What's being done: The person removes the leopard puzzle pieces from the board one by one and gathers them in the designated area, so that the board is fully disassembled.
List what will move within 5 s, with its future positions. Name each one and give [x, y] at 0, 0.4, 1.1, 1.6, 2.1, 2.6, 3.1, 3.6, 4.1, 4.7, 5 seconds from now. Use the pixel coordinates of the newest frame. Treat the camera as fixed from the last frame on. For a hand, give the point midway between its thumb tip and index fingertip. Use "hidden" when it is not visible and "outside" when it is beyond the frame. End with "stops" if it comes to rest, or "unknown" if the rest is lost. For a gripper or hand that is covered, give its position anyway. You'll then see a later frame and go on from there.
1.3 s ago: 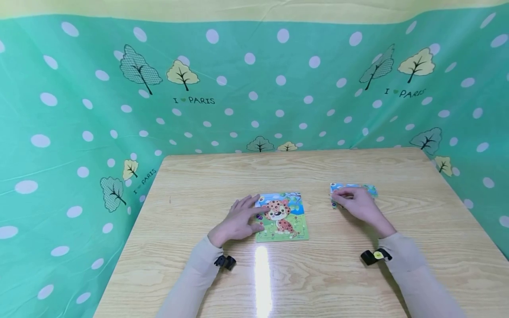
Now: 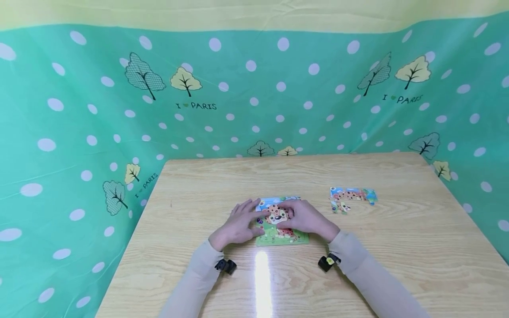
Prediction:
puzzle piece with leopard face: [280, 218] [281, 218] [279, 217] [277, 217] [279, 217] [280, 216] [282, 216] [292, 214] [311, 211] [335, 209] [348, 208]
right hand: [274, 217] [274, 219] [275, 219] [275, 213] [275, 218] [275, 217] [280, 209] [292, 209] [309, 206] [335, 202] [350, 201]

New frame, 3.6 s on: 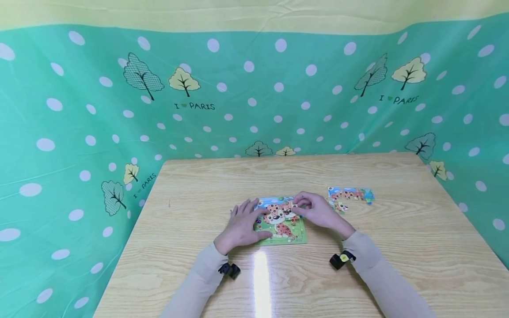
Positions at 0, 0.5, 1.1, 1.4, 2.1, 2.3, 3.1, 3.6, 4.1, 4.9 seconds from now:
puzzle piece with leopard face: [290, 214] [309, 211] [333, 208] [346, 208] [355, 209] stops
right hand: [290, 209] [307, 206] [332, 202] [347, 201] [358, 202] [357, 202] [336, 203] [298, 213] [282, 219] [282, 215]

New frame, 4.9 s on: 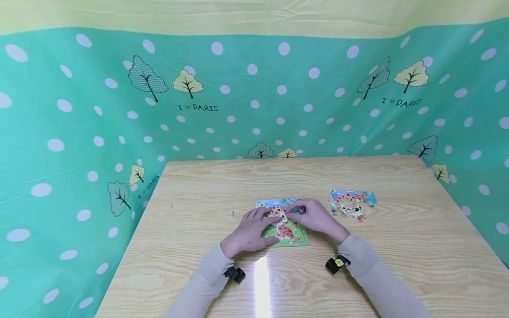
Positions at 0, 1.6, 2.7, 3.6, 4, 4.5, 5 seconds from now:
green and blue puzzle piece: [295, 221] [295, 219] [327, 212] [361, 208] [374, 210] [378, 213] [378, 213]
right hand: [284, 217] [289, 212] [324, 203] [358, 198] [369, 201] stops

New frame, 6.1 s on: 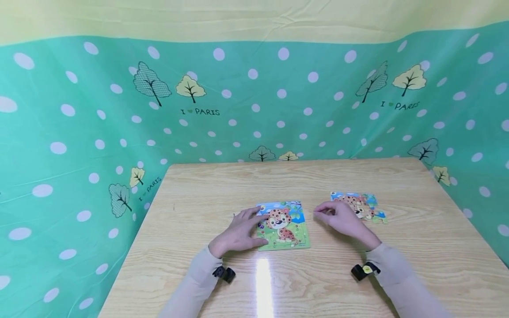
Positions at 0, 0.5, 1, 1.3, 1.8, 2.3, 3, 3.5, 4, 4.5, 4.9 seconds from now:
green grass corner puzzle piece: [269, 240] [269, 240] [269, 240] [269, 240] [269, 240] [268, 237] [271, 237] [283, 233] [297, 229] [310, 227] [318, 225]
right hand: [313, 215] [293, 222] [277, 228] [269, 232] [263, 237] [264, 238] [267, 229] [279, 225] [293, 222] [308, 222] [316, 219]

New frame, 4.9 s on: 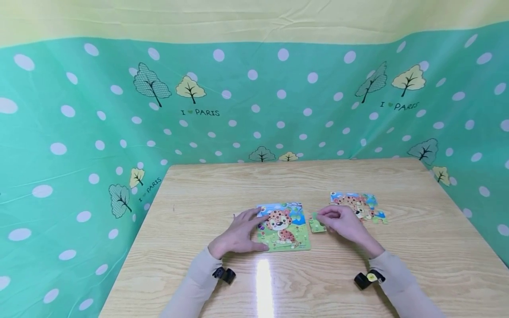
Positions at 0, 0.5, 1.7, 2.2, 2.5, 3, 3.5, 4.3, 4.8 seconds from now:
green grass corner puzzle piece: [318, 225] [330, 225] [342, 229] stops
right hand: [316, 220] [328, 220] [339, 224] [322, 225] [309, 228] [286, 233] [281, 241] [281, 241] [281, 236]

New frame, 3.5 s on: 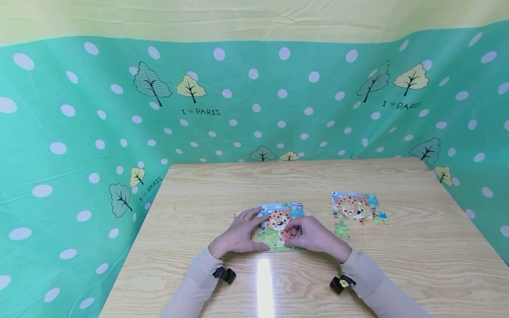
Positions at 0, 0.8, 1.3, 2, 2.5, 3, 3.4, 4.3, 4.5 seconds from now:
puzzle piece with leopard paws: [286, 240] [287, 239] [287, 238] [288, 236] [295, 235] [306, 233] [319, 231] [344, 226] [352, 226]
right hand: [281, 241] [282, 241] [282, 236] [284, 232] [291, 229] [305, 226] [318, 224] [344, 216] [351, 216]

